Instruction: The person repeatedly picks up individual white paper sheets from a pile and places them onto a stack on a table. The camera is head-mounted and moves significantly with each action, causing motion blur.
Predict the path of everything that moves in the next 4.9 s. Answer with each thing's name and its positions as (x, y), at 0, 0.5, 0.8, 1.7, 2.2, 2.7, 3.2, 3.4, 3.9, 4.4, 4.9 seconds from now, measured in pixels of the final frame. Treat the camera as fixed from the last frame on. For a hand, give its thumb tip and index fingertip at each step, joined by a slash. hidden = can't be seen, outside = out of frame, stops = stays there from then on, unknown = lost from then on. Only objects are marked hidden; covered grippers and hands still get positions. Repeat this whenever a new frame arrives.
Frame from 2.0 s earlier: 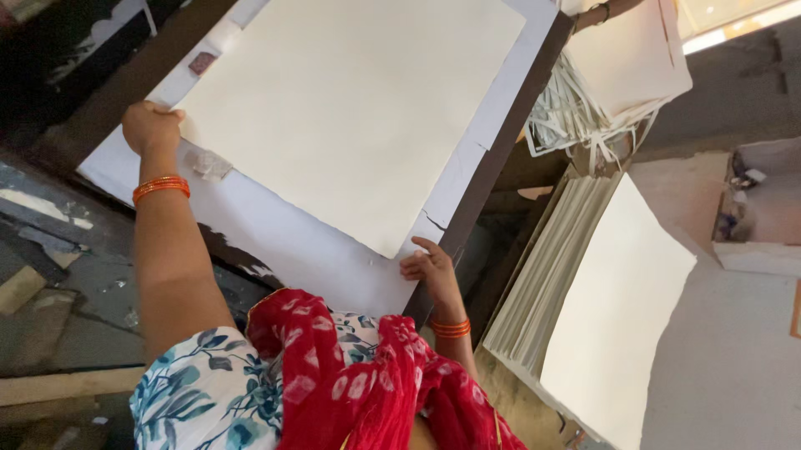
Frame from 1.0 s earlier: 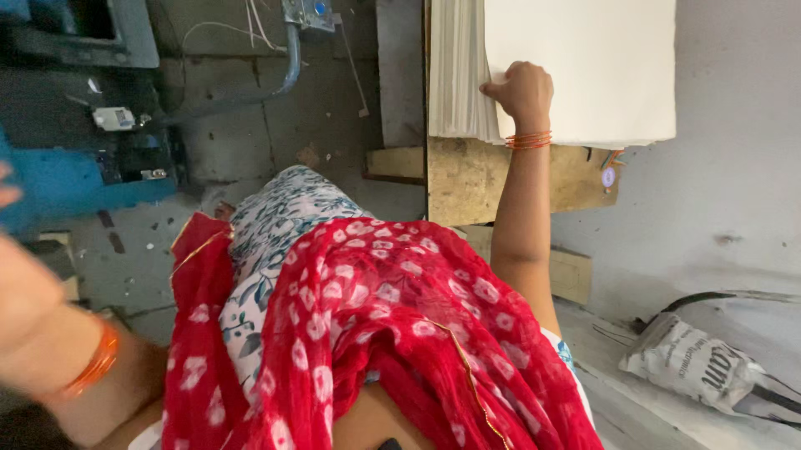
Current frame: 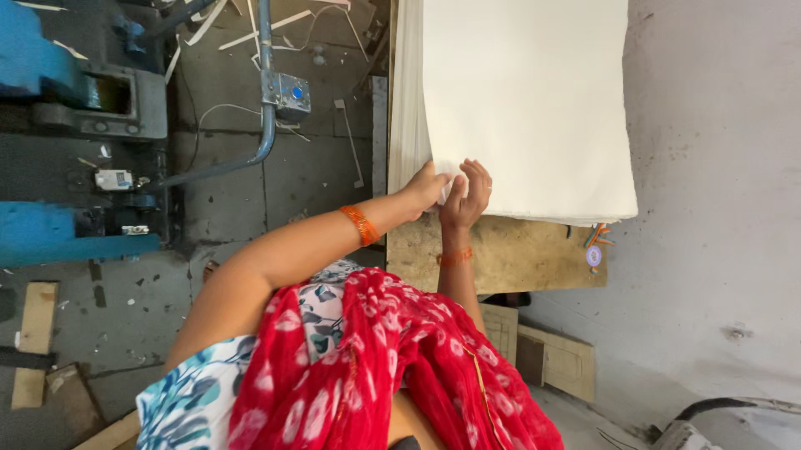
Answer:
white paper sheet: (528, 94) (430, 103) (232, 85) outside outside stops
white paper sheet: hidden (479, 75) (479, 75) (479, 75) (479, 75) (525, 148) (519, 152) (518, 150) (474, 58) outside outside
left hand: (445, 177)/(446, 168) (326, 191)/(327, 168) (174, 123)/(175, 78) outside unknown
right hand: (460, 174)/(462, 166) (523, 240)/(521, 252) (458, 195)/(474, 172) (201, 128)/(201, 109) (459, 160)/(484, 157) (463, 160)/(473, 159) (450, 161)/(463, 163) (447, 157)/(460, 157) (544, 214)/(560, 210) (416, 153)/(421, 131) (169, 101)/(172, 84)

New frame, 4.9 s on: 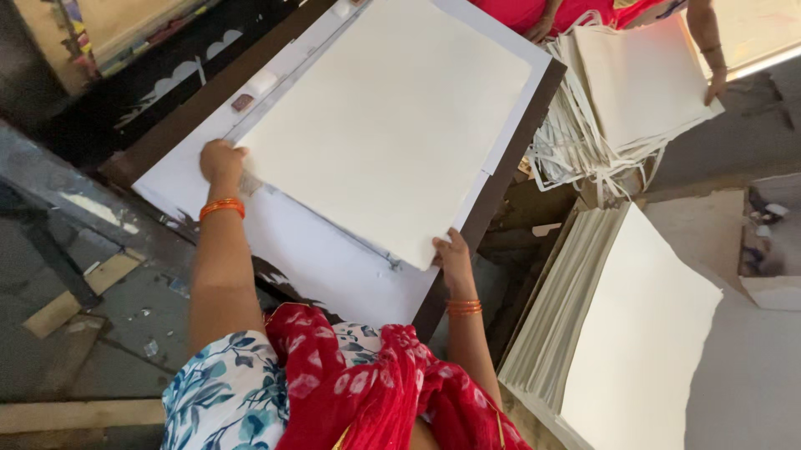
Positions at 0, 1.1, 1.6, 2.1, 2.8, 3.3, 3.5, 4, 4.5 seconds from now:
white paper sheet: (388, 125) hidden hidden hidden (367, 225) stops
white paper sheet: (638, 331) (644, 413) (644, 415) (643, 401) (645, 404) (644, 386) (643, 383) (646, 377) (648, 347)
right hand: (435, 237)/(436, 228) (571, 381)/(590, 379) (572, 378)/(584, 372) (559, 368)/(578, 368) (569, 373)/(582, 372) (570, 367)/(578, 369) (569, 367)/(577, 368) (567, 365)/(578, 365) (610, 385)/(604, 382)

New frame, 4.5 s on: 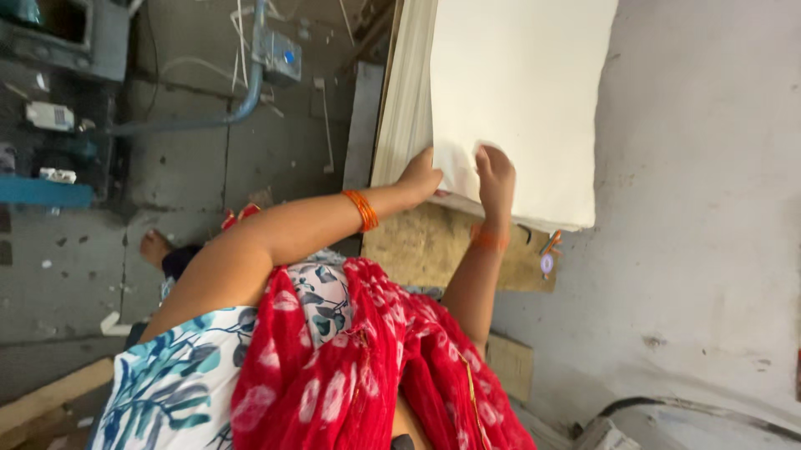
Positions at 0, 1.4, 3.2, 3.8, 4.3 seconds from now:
white paper sheet: (519, 94) outside hidden hidden hidden
white paper sheet: hidden (459, 36) (517, 148) (524, 149) (486, 79)
left hand: (438, 170)/(448, 152) outside (27, 144)/(7, 91) (429, 181)/(431, 164) (362, 163)/(376, 147)
right hand: (484, 153)/(481, 152) (248, 8)/outside (451, 153)/(462, 156) (431, 144)/(446, 146) (519, 206)/(532, 201)

